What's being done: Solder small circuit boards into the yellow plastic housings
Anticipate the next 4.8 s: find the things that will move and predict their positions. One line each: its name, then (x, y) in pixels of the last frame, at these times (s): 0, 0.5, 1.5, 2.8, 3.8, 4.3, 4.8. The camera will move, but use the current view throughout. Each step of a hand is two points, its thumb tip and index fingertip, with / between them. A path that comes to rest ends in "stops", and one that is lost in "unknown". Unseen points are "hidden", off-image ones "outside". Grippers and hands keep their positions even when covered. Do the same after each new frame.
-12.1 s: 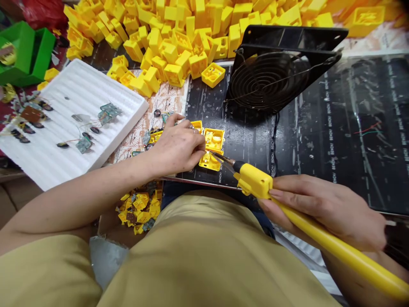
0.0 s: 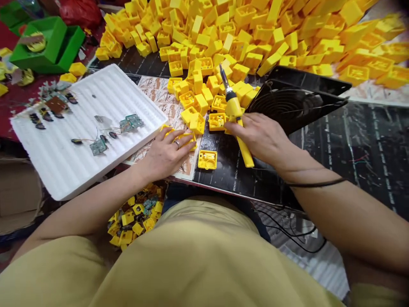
yellow soldering gun: (235, 115) (272, 158) (256, 155) (253, 154) (260, 154) (226, 151) (244, 139)
yellow plastic housing: (207, 159) (237, 171) (239, 160) (252, 172) (260, 171) (269, 170) (269, 170)
yellow plastic housing: (188, 140) (211, 166) (216, 162) (234, 167) (238, 165) hidden hidden
yellow plastic housing: hidden hidden (193, 157) (224, 165) stops
yellow plastic housing: (166, 130) (164, 138) (164, 138) (184, 162) (197, 160) (197, 160) hidden
small wired circuit board: (127, 125) (127, 125) (127, 125) (127, 125) (122, 103) (196, 143) (202, 154)
left hand: (186, 153)/(194, 145) (208, 168)/(213, 156) (201, 163)/(192, 137) (184, 167)/(197, 145) (127, 99)/(133, 97) (208, 140)/(204, 141) (189, 158)/(201, 145)
right hand: (237, 130)/(229, 129) (239, 181)/(247, 165) (241, 173)/(244, 162) (239, 176)/(235, 160) (234, 171)/(238, 153) (202, 168)/(199, 163) (212, 160)/(228, 144)

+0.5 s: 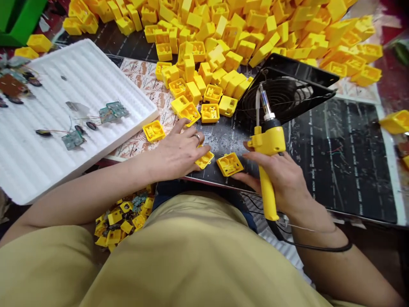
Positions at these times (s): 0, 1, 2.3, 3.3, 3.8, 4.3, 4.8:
yellow soldering gun: (266, 149) (250, 146) (247, 145) (255, 145) (221, 142) (242, 128) (247, 138)
yellow plastic housing: (229, 164) (231, 153) (243, 164) (251, 163) (260, 161) stops
yellow plastic housing: (204, 159) (209, 154) (227, 159) (232, 157) hidden hidden hidden
yellow plastic housing: hidden (186, 149) (219, 158) stops
yellow plastic housing: (153, 130) (153, 130) (176, 155) (190, 153) (190, 153) hidden hidden
small wired circuit board: (107, 114) (107, 114) (107, 114) (100, 85) (189, 134) (196, 145) (197, 151)
left hand: (201, 161)/(206, 149) (194, 156)/(184, 129) (176, 161)/(189, 136) (106, 80)/(113, 79) (201, 131)/(197, 132) (182, 150)/(195, 136) (196, 124)/(202, 126)
right hand: (233, 174)/(240, 157) (234, 166)/(238, 154) (231, 168)/(229, 152) (227, 163)/(232, 145) (196, 161)/(193, 156) (207, 152)/(225, 134) (204, 159)/(221, 149)

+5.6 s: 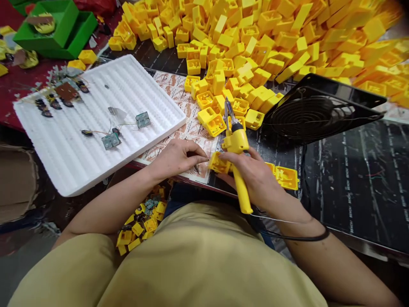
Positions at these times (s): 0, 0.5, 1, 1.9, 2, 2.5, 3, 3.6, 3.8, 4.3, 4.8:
yellow soldering gun: (236, 149) (262, 169) (296, 197) (273, 203) (268, 202) (280, 195) (293, 188) (282, 193) (286, 191) (272, 193) (282, 190)
left hand: (206, 159)/(207, 160) (212, 164)/(210, 165) (210, 167)/(210, 168) (209, 171)/(209, 170) (210, 171)/(209, 170) (209, 170)/(208, 170) (211, 162)/(208, 163) (214, 162)/(212, 162) stops

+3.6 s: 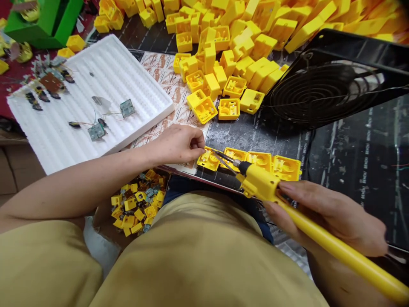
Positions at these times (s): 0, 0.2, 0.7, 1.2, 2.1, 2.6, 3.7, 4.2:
yellow soldering gun: (265, 187) (270, 185) (257, 186) (267, 183) (252, 194) (263, 188) hidden (267, 191)
left hand: (202, 152)/(200, 151) (201, 151)/(201, 152) (200, 152)/(201, 152) (200, 152)/(200, 152) (198, 158)/(196, 160) (200, 150)/(199, 151) (199, 142)/(197, 144) (199, 157)/(196, 160)
right hand: (268, 198)/(280, 185) (272, 195)/(278, 190) (258, 197)/(261, 199) (273, 199)/(278, 201) (254, 206)/(263, 210) (269, 204)/(272, 206) unknown

